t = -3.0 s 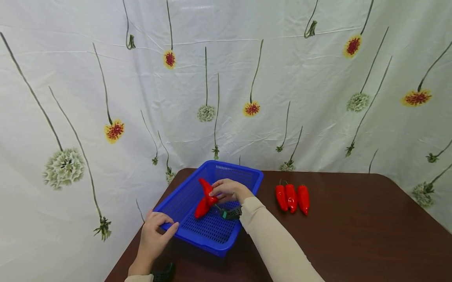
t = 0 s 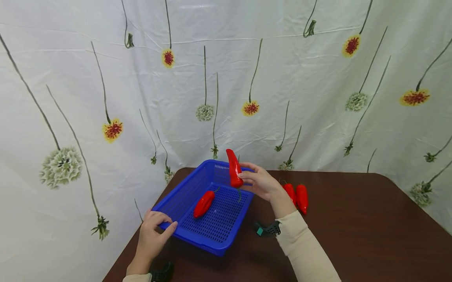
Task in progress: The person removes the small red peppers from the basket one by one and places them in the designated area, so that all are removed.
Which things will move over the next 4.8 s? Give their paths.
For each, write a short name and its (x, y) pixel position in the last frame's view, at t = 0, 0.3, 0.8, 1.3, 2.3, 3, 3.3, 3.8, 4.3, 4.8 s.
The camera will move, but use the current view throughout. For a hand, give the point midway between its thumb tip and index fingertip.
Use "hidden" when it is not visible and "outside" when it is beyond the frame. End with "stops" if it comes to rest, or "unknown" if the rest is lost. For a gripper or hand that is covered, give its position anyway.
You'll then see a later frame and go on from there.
red pepper: (234, 168) (245, 170) (261, 176) (280, 177) (303, 179) (312, 184) (314, 187) (314, 193) (314, 197) (312, 198)
right hand: (229, 169) (239, 170) (255, 176) (274, 177) (295, 178) (304, 185) (306, 188) (308, 193) (308, 196) (306, 197)

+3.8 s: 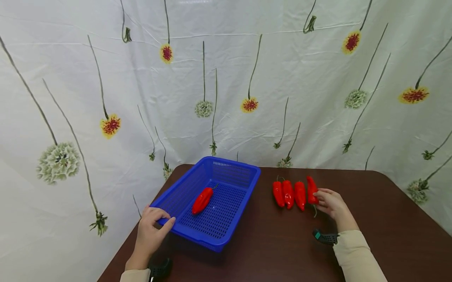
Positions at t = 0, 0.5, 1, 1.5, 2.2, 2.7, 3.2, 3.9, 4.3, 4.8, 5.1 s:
right hand: (306, 191) (306, 193) (304, 194) (304, 195) (310, 190) (299, 182) (282, 175) (253, 162) (238, 161) (217, 166) (209, 168)

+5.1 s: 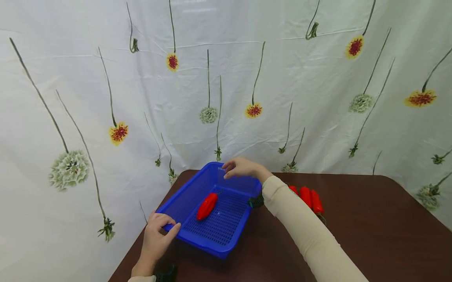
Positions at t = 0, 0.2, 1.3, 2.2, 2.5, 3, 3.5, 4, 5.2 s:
red pepper: (207, 206) (207, 206) (207, 206) (207, 206) (206, 206) (206, 207) (203, 209) (203, 216) (194, 213)
right hand: (214, 173) (208, 176) (199, 190) (199, 194) (201, 195) (201, 197) (201, 199) (204, 209) (197, 211)

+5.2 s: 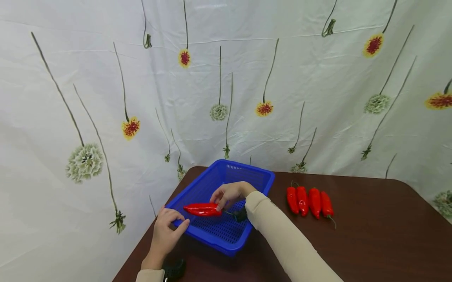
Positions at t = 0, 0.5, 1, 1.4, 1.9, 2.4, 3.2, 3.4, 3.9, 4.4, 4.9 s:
red pepper: (203, 210) (199, 201) (201, 188) (202, 185) (208, 180) (215, 174) (237, 171) (243, 169) (257, 167) (273, 169) (286, 172)
right hand: (205, 208) (200, 201) (201, 190) (202, 187) (207, 183) (215, 179) (236, 177) (242, 175) (255, 174) (269, 176) (283, 178)

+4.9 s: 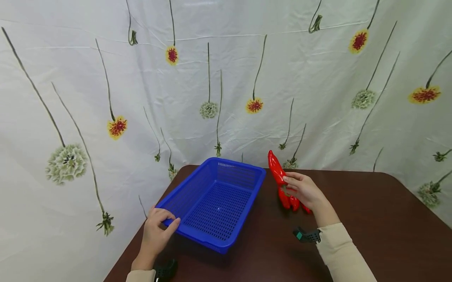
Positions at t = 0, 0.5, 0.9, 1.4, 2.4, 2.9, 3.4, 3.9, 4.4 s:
red pepper: (276, 168) (290, 169) (298, 169) (310, 172) (328, 187) (329, 191) (328, 193) stops
right hand: (274, 175) (285, 175) (292, 175) (303, 180) (321, 193) (323, 196) (322, 198) stops

